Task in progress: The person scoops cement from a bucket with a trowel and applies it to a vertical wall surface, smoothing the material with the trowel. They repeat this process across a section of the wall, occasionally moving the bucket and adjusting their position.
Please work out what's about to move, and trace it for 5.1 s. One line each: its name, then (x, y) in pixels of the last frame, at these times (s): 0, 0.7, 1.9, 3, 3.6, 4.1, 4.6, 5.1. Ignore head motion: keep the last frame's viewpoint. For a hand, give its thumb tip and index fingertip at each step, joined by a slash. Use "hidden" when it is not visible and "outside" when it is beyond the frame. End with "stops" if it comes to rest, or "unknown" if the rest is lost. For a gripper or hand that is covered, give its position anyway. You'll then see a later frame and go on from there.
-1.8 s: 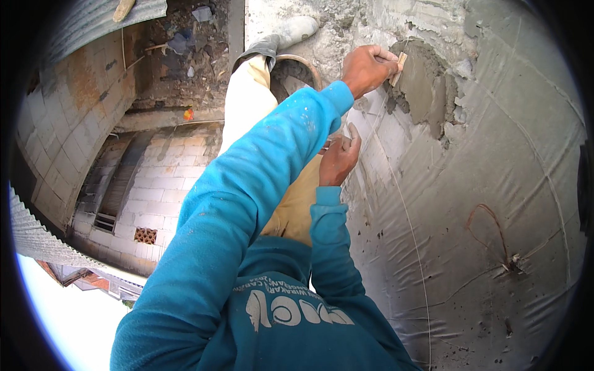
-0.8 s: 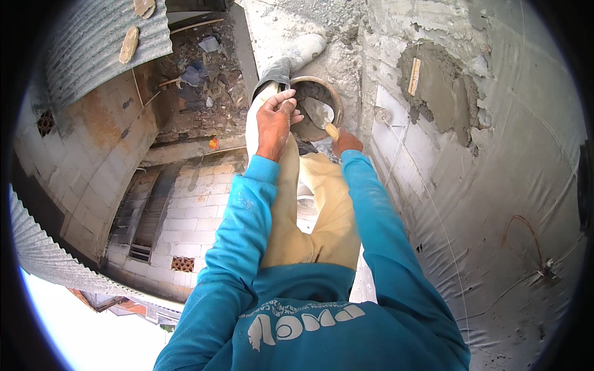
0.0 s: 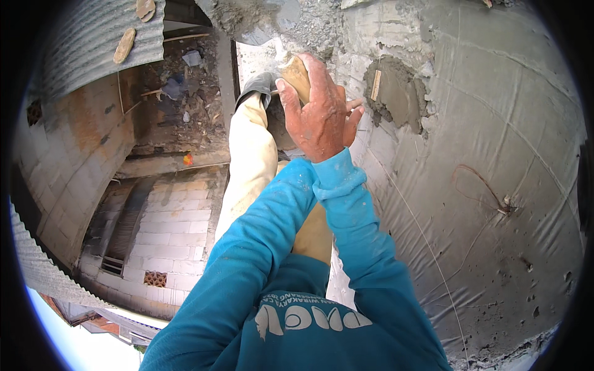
steel trowel with wooden handle: (277, 32) (283, 71) (286, 87) (283, 92) (287, 93) (287, 88) (264, 75) (402, 90)
left hand: (359, 110)/(355, 96) (377, 115)/(372, 100) (380, 118)/(374, 101) (378, 118)/(369, 103) (374, 121)/(366, 108) (374, 117)/(367, 104) (370, 110)/(366, 97) (367, 108)/(363, 100)
right hand: (293, 95)/(303, 67) (323, 91)/(308, 71) (328, 109)/(316, 89) (323, 107)/(311, 90) (327, 113)/(313, 92) (327, 105)/(314, 86) (301, 98)/(293, 82) (376, 139)/(388, 115)

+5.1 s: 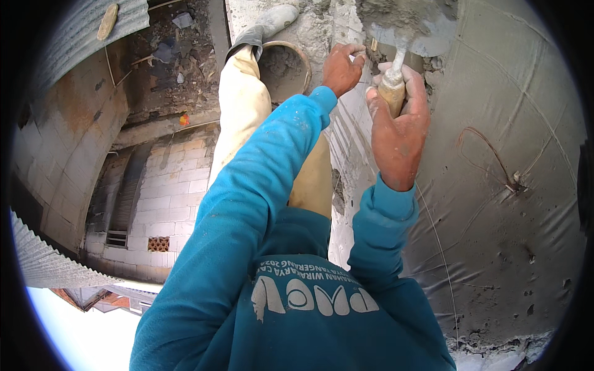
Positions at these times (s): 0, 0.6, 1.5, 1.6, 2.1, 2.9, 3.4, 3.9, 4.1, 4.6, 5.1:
steel trowel with wooden handle: (405, 39) (424, 61) (409, 48) (376, 36) (268, 31) (275, 35) (272, 43) (273, 43) (276, 43) (279, 36) (234, 39)
left hand: (366, 59)/(362, 51) (371, 81)/(362, 78) (366, 79)/(359, 78) (362, 80)/(357, 76) (323, 98)/(320, 91) (321, 96)/(316, 94) (326, 97)/(323, 92) (326, 98)/(325, 93) (323, 93)/(321, 91) (326, 96)/(324, 93) (367, 81)/(362, 77)
right hand: (373, 90)/(388, 65) (394, 114)/(404, 90) (385, 99)/(397, 76) (365, 90)/(374, 66) (297, 49)/(287, 39) (314, 51)/(303, 35) (308, 57)/(298, 45) (309, 57)/(299, 42) (314, 58)/(305, 45) (313, 52)/(305, 40) (270, 59)/(258, 44)

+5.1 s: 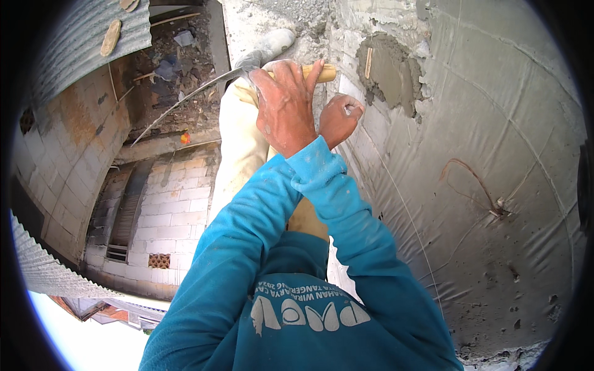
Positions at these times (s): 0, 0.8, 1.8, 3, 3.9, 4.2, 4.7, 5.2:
steel trowel with wooden handle: (232, 74) (238, 71) (317, 15) (350, 120) (333, 125) (316, 114) (301, 145) (324, 164)
left hand: (361, 107)/(356, 103) (356, 95)/(353, 86) (343, 100)/(338, 88) (258, 243)/(256, 239) (249, 274)/(249, 268) (265, 278)/(265, 272) (267, 265)/(266, 258) (259, 270)/(259, 262)
right hand: (267, 94)/(255, 79) (270, 99)/(263, 83) (319, 87)/(336, 70) (341, 152)/(354, 140) (339, 145)/(346, 133) (332, 135)/(337, 122) (313, 169)/(320, 154) (339, 169)/(344, 162)

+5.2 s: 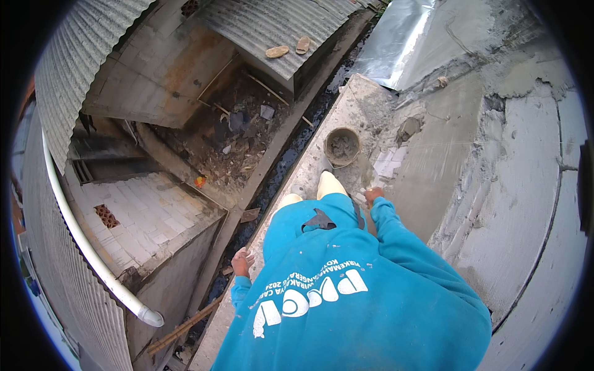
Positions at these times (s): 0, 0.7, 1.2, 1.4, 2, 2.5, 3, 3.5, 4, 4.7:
steel trowel with wooden handle: (355, 188) (359, 178) hidden hidden hidden (319, 107) (273, 128) (272, 151) (268, 163) (265, 169)
left hand: (243, 251)/(245, 248) (273, 244)/(275, 245) (248, 226)/(251, 223) (269, 230)/(270, 229) (296, 223)/(300, 222) (313, 222)/(317, 218) (327, 209)/(328, 205) (330, 204)/(333, 200) (335, 198)/(341, 198) (333, 205)/(339, 206)
right hand: (365, 193)/(367, 195) (367, 186)/(369, 187) (369, 172)/(373, 173) (360, 155)/(364, 154) (343, 124)/(347, 122) (334, 105)/(338, 102) (291, 118)/(292, 115) (284, 144)/(282, 139) (278, 156)/(277, 151) (276, 163)/(275, 158)

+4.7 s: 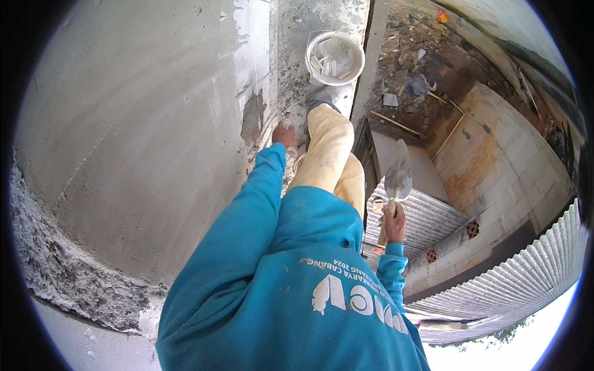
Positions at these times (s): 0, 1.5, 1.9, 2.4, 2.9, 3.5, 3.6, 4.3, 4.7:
steel trowel with wooden handle: (397, 184) (374, 230) (382, 219) (410, 248) (407, 209) (386, 230) (385, 232) (373, 231) (331, 231)
white plastic bucket: (334, 58) (336, 56) (390, 82) (450, 200) (423, 251) (404, 262) (404, 261) (396, 249) (388, 229)
left hand: (293, 126)/(283, 120) (347, 62)/(340, 64) (408, 86)/(399, 85) (469, 202)/(458, 194) (428, 256)/(420, 248) (412, 267)/(403, 259) (414, 266)/(405, 259) (417, 256)/(410, 252) (416, 237)/(409, 235)
right hand: (386, 206)/(388, 203) (366, 235)/(367, 236) (362, 232)/(367, 230) (381, 258)/(394, 256) (394, 217)/(394, 213) (368, 235)/(369, 229) (367, 238)/(368, 231) (340, 227)/(343, 229) (319, 225)/(317, 227)

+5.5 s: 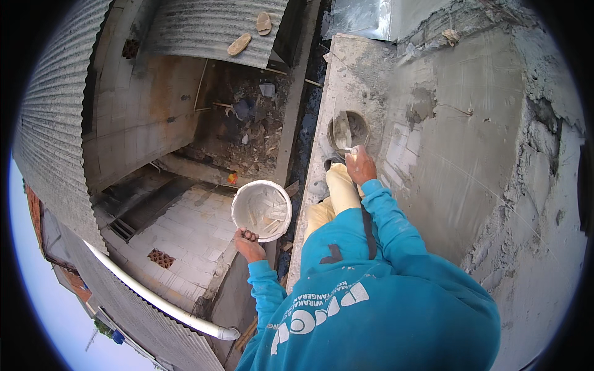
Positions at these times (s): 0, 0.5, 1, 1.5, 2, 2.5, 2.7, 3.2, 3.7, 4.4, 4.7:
steel trowel with wooden handle: (344, 136) (285, 159) (312, 155) (315, 160) (310, 169) (292, 169) (315, 160) (346, 146) (304, 157) (354, 148) (314, 148)
white plastic bucket: (261, 211) (265, 175) (293, 154) (277, 165) (257, 191) (278, 172) (282, 162) (282, 158) (295, 150) (292, 146) (297, 141)
left hand: (237, 229)/(244, 230) (251, 194)/(260, 193) (278, 166)/(288, 170) (253, 181)/(261, 183) (240, 201)/(246, 202) (259, 190)/(267, 191) (266, 178)/(274, 180) (270, 170)/(277, 171) (282, 164)/(289, 168) (284, 157)/(291, 159) (290, 155)/(296, 159)
right hand: (349, 155)/(356, 150) (304, 169)/(302, 162) (333, 165)/(334, 158) (342, 174)/(340, 169) (333, 191)/(334, 179) (309, 182)/(310, 175) (338, 176)/(339, 167) (359, 174)/(361, 169) (318, 171)/(320, 163) (362, 173)/(363, 170) (324, 165)/(328, 159)

